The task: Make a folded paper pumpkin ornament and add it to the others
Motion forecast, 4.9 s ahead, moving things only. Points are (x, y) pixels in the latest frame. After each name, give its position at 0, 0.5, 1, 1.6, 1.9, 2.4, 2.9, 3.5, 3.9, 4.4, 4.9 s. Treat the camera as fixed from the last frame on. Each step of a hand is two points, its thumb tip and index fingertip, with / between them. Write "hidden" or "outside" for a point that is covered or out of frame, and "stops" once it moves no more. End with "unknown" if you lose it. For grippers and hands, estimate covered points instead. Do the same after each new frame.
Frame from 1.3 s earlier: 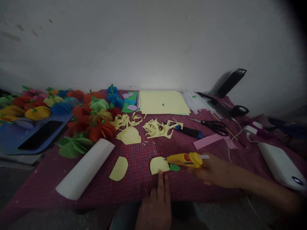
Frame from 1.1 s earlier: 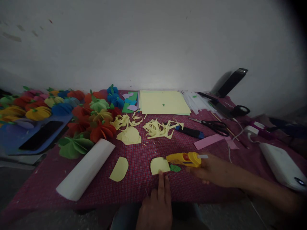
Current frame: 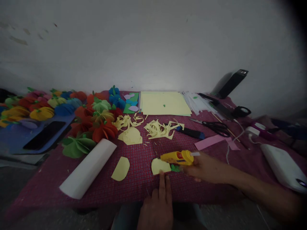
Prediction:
yellow hot glue gun: (181, 158) (180, 158) (179, 158) (181, 158) (183, 158) (187, 158) (193, 163) (196, 168) (190, 161) (184, 160) (180, 161)
right hand: (182, 169)/(181, 170) (180, 170)/(179, 172) (180, 170)/(179, 172) (181, 169)/(182, 172) (185, 169)/(184, 171) (189, 169)/(190, 172) (195, 173)/(194, 176) (200, 180)/(200, 183) (190, 170)/(190, 172) (184, 171)/(183, 172) (179, 171)/(179, 174)

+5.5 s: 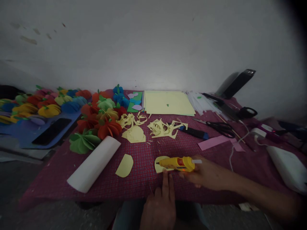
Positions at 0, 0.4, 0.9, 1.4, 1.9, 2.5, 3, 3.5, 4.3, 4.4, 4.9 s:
yellow hot glue gun: (181, 164) (182, 168) (183, 170) (205, 170) (199, 182) (186, 173) (182, 176) (219, 187) (198, 161) (198, 161) (197, 164)
folded yellow paper half-round: (125, 165) (125, 165) (125, 165) (125, 165) (125, 165) (125, 165) (125, 165) (125, 165) (127, 164) (127, 164) (129, 161)
left hand: (163, 195)/(170, 177) (164, 195)/(170, 177) (162, 196)/(170, 178) (161, 196)/(170, 177) (170, 202)/(177, 186) (168, 208)/(173, 194) (162, 210)/(167, 197) (126, 185)/(128, 171) (127, 167)/(124, 162) (127, 167)/(124, 162) (128, 167)/(130, 165)
right hand: (182, 175)/(185, 179) (185, 178)/(188, 182) (187, 182)/(189, 187) (201, 183)/(193, 173) (202, 178)/(187, 168) (191, 183)/(181, 173) (186, 186)/(184, 183) (219, 177)/(205, 170) (209, 162)/(199, 155) (210, 165)/(199, 156) (209, 178)/(199, 162)

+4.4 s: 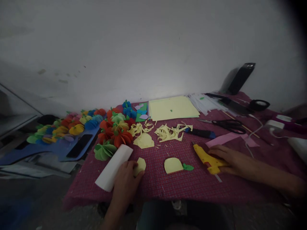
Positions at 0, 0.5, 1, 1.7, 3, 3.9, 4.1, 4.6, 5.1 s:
folded yellow paper half-round: (140, 167) (142, 164) (140, 165) (173, 163) stops
left hand: (141, 170)/(138, 165) (141, 169)/(143, 167) (141, 170)/(143, 163) (167, 160)/(169, 166) (166, 163)/(159, 149) (166, 164)/(160, 149) (166, 165)/(160, 149) (166, 166)/(160, 149) (166, 165)/(163, 153)
right hand: (219, 163)/(207, 155) (215, 173)/(204, 159) unknown

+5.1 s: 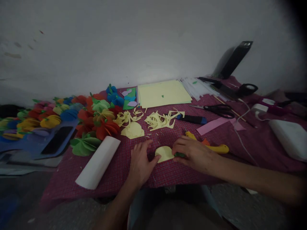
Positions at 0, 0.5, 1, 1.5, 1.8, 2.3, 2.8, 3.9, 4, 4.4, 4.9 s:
left hand: (157, 155)/(153, 143) (157, 154)/(155, 144) (178, 189)/(169, 159) (179, 187)/(168, 159) (180, 184)/(170, 158) (180, 189)/(171, 157) (177, 188)/(169, 155) (171, 188)/(166, 156) (167, 183)/(163, 154) (170, 186)/(165, 154) (170, 188)/(166, 156)
right hand: (174, 159)/(173, 157) (170, 157)/(171, 157) (174, 176)/(166, 159) (176, 177)/(165, 157) (178, 176)/(165, 156) (179, 173)/(166, 156) (176, 163)/(164, 156) (178, 169)/(168, 156) (176, 165)/(167, 153) (170, 166)/(160, 153) (176, 171)/(165, 156)

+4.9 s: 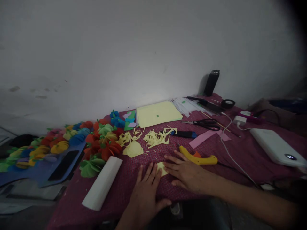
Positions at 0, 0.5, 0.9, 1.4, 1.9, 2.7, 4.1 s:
yellow hot glue gun: (195, 160) (195, 160) (195, 160) (195, 160) (195, 160) (191, 160) (201, 154)
left hand: (169, 203)/(163, 170) (155, 183)/(154, 164) (159, 190)/(154, 166) (166, 203)/(162, 171) (170, 197)/(163, 170) (179, 198)/(167, 164) (174, 200)/(163, 165)
right hand: (172, 184)/(162, 170) (184, 176)/(174, 169) (171, 178)/(162, 171) (170, 187)/(163, 169) (171, 189)/(164, 170) (198, 165)/(189, 155) (214, 158)/(203, 150)

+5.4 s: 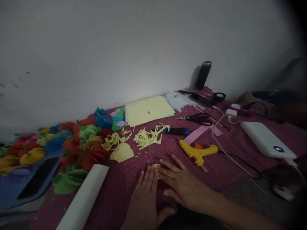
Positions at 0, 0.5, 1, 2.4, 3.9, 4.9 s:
left hand: (172, 212)/(159, 172) (163, 206)/(153, 174) (163, 205)/(154, 174) (166, 203)/(154, 171) (162, 203)/(149, 172) (161, 209)/(144, 176)
right hand: (166, 196)/(155, 176) (161, 195)/(153, 173) (163, 195)/(155, 171) (159, 191)/(151, 172) (170, 192)/(160, 170) (168, 200)/(157, 171)

